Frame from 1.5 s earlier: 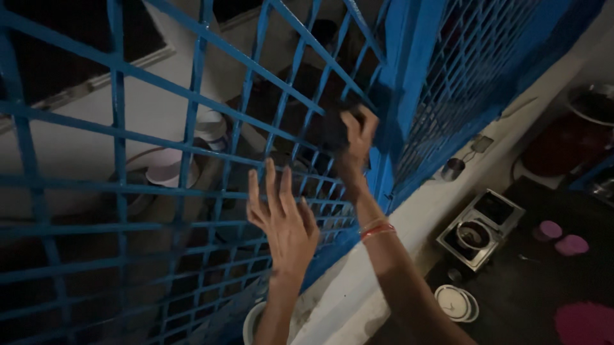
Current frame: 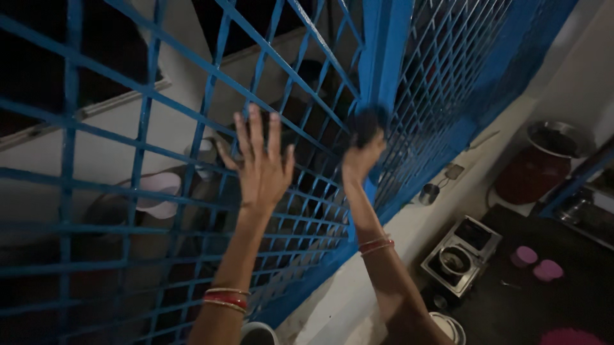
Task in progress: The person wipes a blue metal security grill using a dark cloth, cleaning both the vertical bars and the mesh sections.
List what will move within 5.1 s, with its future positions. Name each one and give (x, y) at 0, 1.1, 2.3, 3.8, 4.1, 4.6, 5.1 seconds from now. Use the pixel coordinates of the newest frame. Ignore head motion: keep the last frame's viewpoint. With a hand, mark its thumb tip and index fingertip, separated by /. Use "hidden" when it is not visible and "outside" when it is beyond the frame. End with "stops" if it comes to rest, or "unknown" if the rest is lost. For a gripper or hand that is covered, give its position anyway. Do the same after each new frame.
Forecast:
dark cleaning cloth: (366, 127) (326, 66) hidden (341, 238) (336, 236) (352, 151) (353, 187)
left hand: (287, 144)/(270, 114) (301, 116)/(277, 76) (332, 114)/(324, 84) (334, 246)/(316, 212) (331, 238)/(324, 212) (332, 224)/(322, 197) (339, 222)/(327, 202)
right hand: (355, 139)/(373, 126) (314, 70)/(342, 41) unknown

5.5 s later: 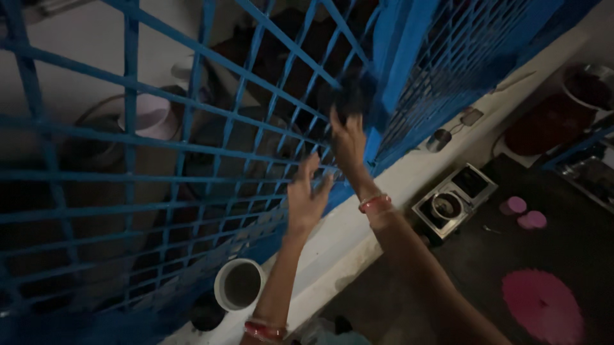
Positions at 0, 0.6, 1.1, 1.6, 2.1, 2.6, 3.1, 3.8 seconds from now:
dark cleaning cloth: (351, 100) (350, 129) (344, 117) (349, 95) (351, 130) (326, 129) (347, 146) (344, 146)
left hand: (328, 177)/(312, 155) (325, 163)/(309, 141) (306, 158)/(303, 125) (281, 121)/(290, 93) (294, 127)/(292, 98) (292, 131)/(290, 104) (292, 127)/(292, 99) (288, 126)/(292, 97)
right hand: (338, 127)/(335, 107) (348, 142)/(349, 125) (330, 139)/(336, 118) (336, 127)/(330, 103) (342, 155)/(352, 138) (321, 152)/(323, 140) (339, 154)/(342, 141) (337, 155)/(343, 144)

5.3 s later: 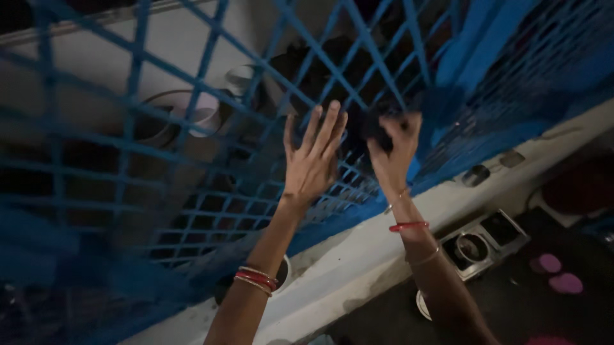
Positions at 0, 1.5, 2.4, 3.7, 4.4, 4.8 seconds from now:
dark cleaning cloth: (376, 127) (337, 151) (264, 121) (214, 131) (136, 116) outside
left hand: (329, 148)/(343, 114) (278, 149)/(273, 118) (203, 157)/(166, 132) (134, 171)/(102, 140) (24, 192)/outside (25, 217)/outside
right hand: (373, 141)/(379, 126) (336, 169)/(332, 156) (256, 148)/(252, 141) (216, 152)/(198, 148) (147, 163)/(121, 152) outside

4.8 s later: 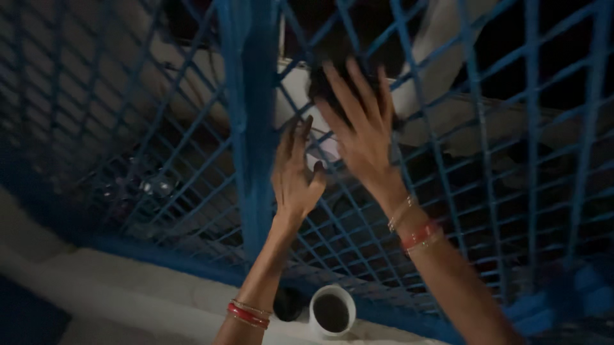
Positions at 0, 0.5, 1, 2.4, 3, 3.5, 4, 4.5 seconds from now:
dark cleaning cloth: (347, 88) (317, 107) outside (260, 163) outside (295, 126) outside (358, 110)
left hand: (314, 166)/(306, 120) (256, 152)/(233, 110) (227, 124)/(218, 97) (187, 151)/(157, 128) (218, 127)/(200, 104) (252, 120)/(225, 103) outside (370, 136)/(336, 85)
right hand: (336, 112)/(315, 99) (294, 134)/(284, 118) outside (230, 181)/(226, 164) outside (263, 153)/(259, 128) outside (339, 134)/(335, 110)

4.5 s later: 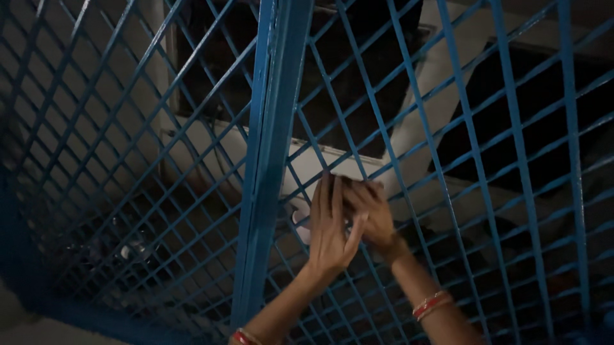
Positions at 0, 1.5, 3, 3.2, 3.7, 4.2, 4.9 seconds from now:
dark cleaning cloth: (353, 190) (478, 127) (530, 236) (556, 252) (558, 249) outside (610, 211)
left hand: (364, 211)/(338, 172) (502, 184)/(493, 141) (568, 293)/(558, 236) (550, 275)/(557, 222) (563, 219)/(547, 215) (591, 120)/(590, 78) (572, 113)/(568, 64)
right hand: (338, 208)/(335, 189) (454, 152)/(483, 120) (519, 264)/(537, 247) (570, 269)/(575, 250) (585, 269)/outside (587, 109)/outside outside

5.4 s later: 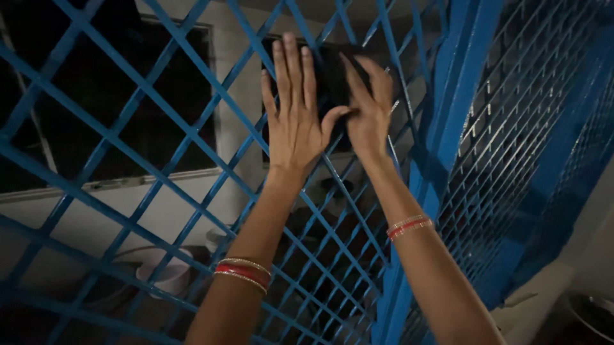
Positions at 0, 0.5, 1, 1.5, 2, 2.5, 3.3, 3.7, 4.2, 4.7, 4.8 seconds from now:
dark cleaning cloth: (342, 81) (385, 120) (386, 80) (418, 122) (425, 79) (418, 151) (424, 184) (473, 21) (448, 71) (433, 136) (435, 130)
left hand: (347, 101)/(303, 51) (355, 92)/(317, 48) (337, 82)/(345, 37) (387, 124)/(399, 76) (396, 116)/(383, 67) (405, 142)/(402, 94) (404, 160)/(411, 107) (418, 122)/(433, 68) (410, 121)/(418, 72) stops
right hand: (351, 90)/(342, 61) (391, 120)/(399, 96) (401, 95)/(391, 73) (438, 111)/(449, 94) (425, 100)/(420, 63) (435, 136)/(443, 112) (427, 204)/(421, 166) (465, 48)/(476, 10) (444, 98)/(434, 66) (428, 149)/(424, 124) (430, 149)/(425, 126)

